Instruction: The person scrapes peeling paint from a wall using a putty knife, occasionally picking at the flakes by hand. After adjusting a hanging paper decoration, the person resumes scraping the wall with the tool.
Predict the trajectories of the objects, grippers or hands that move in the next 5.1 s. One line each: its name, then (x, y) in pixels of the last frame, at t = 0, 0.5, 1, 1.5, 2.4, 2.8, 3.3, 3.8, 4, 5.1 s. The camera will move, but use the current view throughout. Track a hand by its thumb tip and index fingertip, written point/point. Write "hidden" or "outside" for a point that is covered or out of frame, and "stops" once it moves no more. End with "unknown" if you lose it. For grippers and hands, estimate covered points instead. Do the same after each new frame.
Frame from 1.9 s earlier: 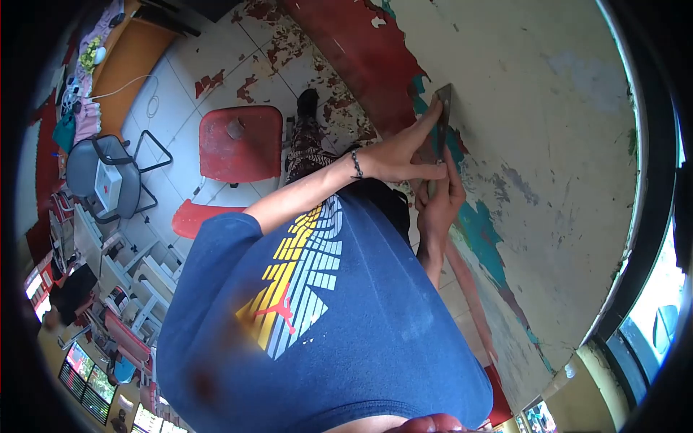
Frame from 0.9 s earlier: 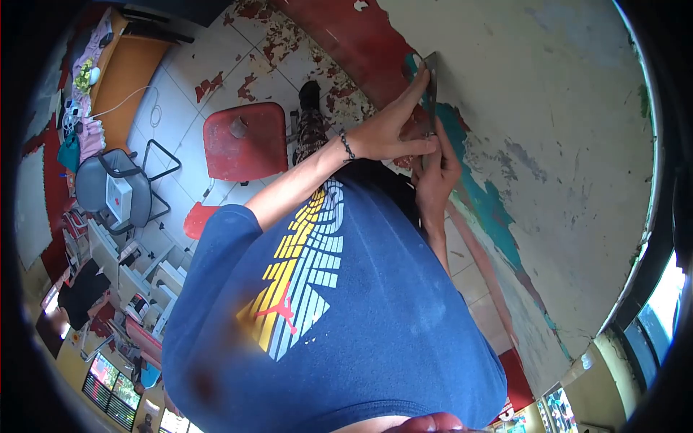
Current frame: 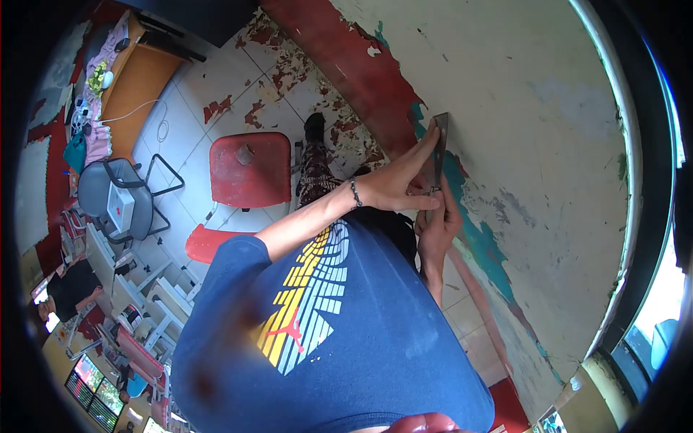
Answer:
metal putty knife: (439, 160) (432, 156) (434, 159) (437, 162) (434, 159) (434, 160) (437, 160) (432, 153) (430, 148) (433, 155)
left hand: (438, 209)/(432, 127) (434, 196)/(425, 120) (437, 202)/(427, 124) (437, 206)/(432, 127) (219, 85)/(194, 70) (438, 188)/(434, 127) (437, 182)/(427, 119) (431, 178)/(426, 113) (429, 178)/(422, 115) unknown
right hand: (440, 193)/(439, 173) (434, 184)/(435, 165) (434, 187)/(436, 167) (437, 191)/(438, 172) (433, 190)/(435, 172) (430, 190)/(429, 171) (435, 189)/(434, 171) (433, 183)/(434, 164) (430, 178)/(432, 159) (434, 184)/(434, 163)

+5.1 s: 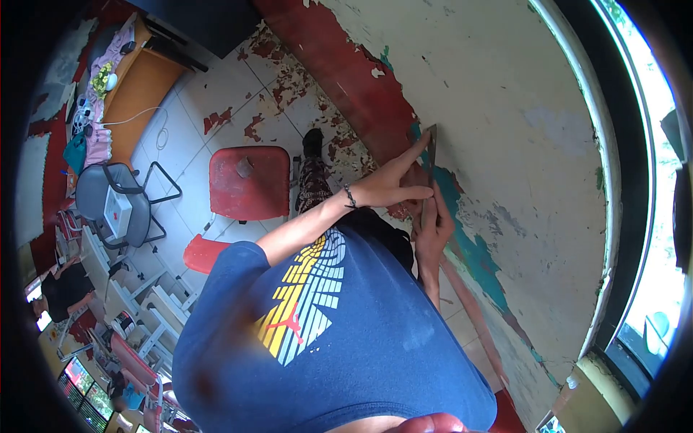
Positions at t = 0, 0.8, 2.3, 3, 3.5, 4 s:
metal putty knife: (430, 171) (423, 153) (442, 181) (422, 158) (413, 146) (411, 140)
right hand: (430, 198)/(431, 179) (421, 178)/(422, 162) (445, 211)/(443, 191) (423, 187)/(424, 170) (414, 174)/(416, 162) (413, 168)/(419, 151)

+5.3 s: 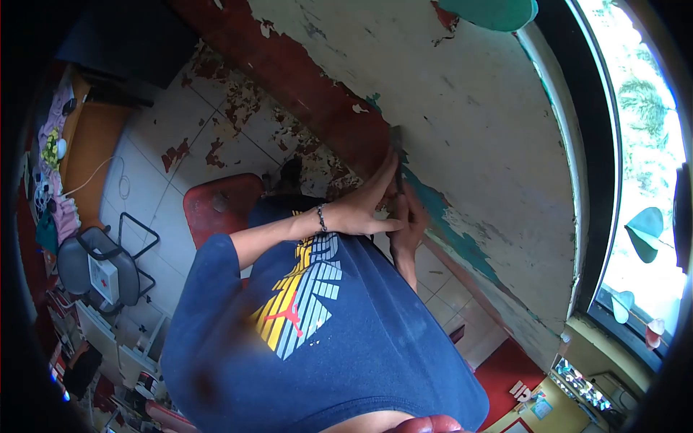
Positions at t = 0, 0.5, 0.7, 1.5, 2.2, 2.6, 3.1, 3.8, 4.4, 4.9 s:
metal putty knife: (398, 173) (402, 170) (408, 177) (411, 172) (430, 114) (459, 173) (466, 195) (460, 208) (418, 174) (393, 157)
teal and red paper heart garland: (487, 13) (487, 13) (487, 13) (487, 13) (487, 13) outside hidden (541, 77) stops
left hand: (400, 227)/(394, 154) (394, 234)/(398, 156) (393, 234)/(398, 154) (397, 243)/(409, 159) (451, 177)/(472, 37) (488, 43)/(520, 23) unknown
right hand: (405, 200)/(406, 184) (402, 198)/(402, 182) (403, 200)/(404, 183) (406, 205)/(407, 188) (433, 165)/(427, 117) (445, 223)/(459, 183) (448, 240)/(463, 208) (442, 248)/(459, 220) (419, 207)/(422, 188) (390, 189)/(396, 168)

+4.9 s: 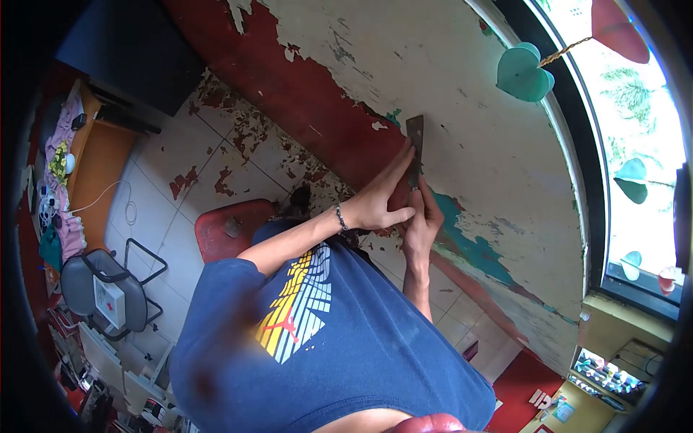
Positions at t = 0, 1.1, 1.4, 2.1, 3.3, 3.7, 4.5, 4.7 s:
metal putty knife: (416, 162) (416, 161) (413, 156) (413, 153) (409, 149) (417, 158) (405, 153) (416, 160)
left hand: (412, 212)/(410, 147) (417, 211)/(409, 142) (417, 209)/(405, 137) (415, 202)/(405, 134) (416, 201)/(405, 134) (412, 199)/(402, 129) (412, 196)/(392, 127) (410, 204)/(400, 133)

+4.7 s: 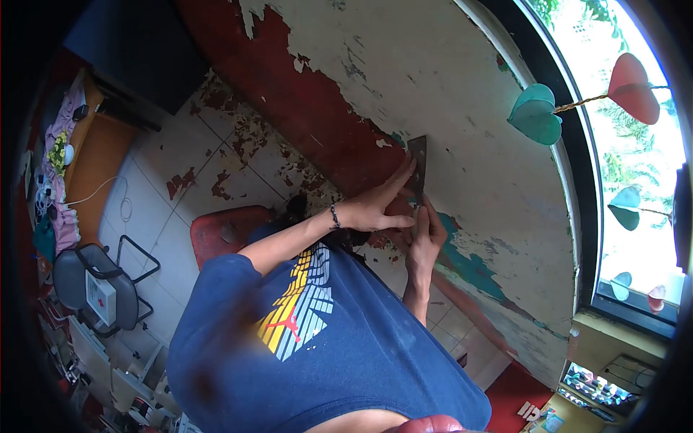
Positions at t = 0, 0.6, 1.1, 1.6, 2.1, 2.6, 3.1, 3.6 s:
metal putty knife: (419, 181) (421, 183) (424, 183) (428, 186) (415, 176) (415, 174) (414, 176) (409, 165)
left hand: (412, 223)/(405, 153) (412, 229)/(410, 161) (426, 227)/(420, 163) (421, 223)/(416, 159) (416, 218)/(404, 148) (418, 218)/(403, 152) (416, 220)/(406, 154) (413, 210)/(404, 142)
right hand: (420, 205)/(418, 190) (417, 215)/(416, 200) (425, 213)/(425, 197) (425, 213)/(422, 198) (414, 206)/(415, 190) (417, 206)/(417, 190) (412, 209)/(413, 191) (411, 195)/(408, 179)

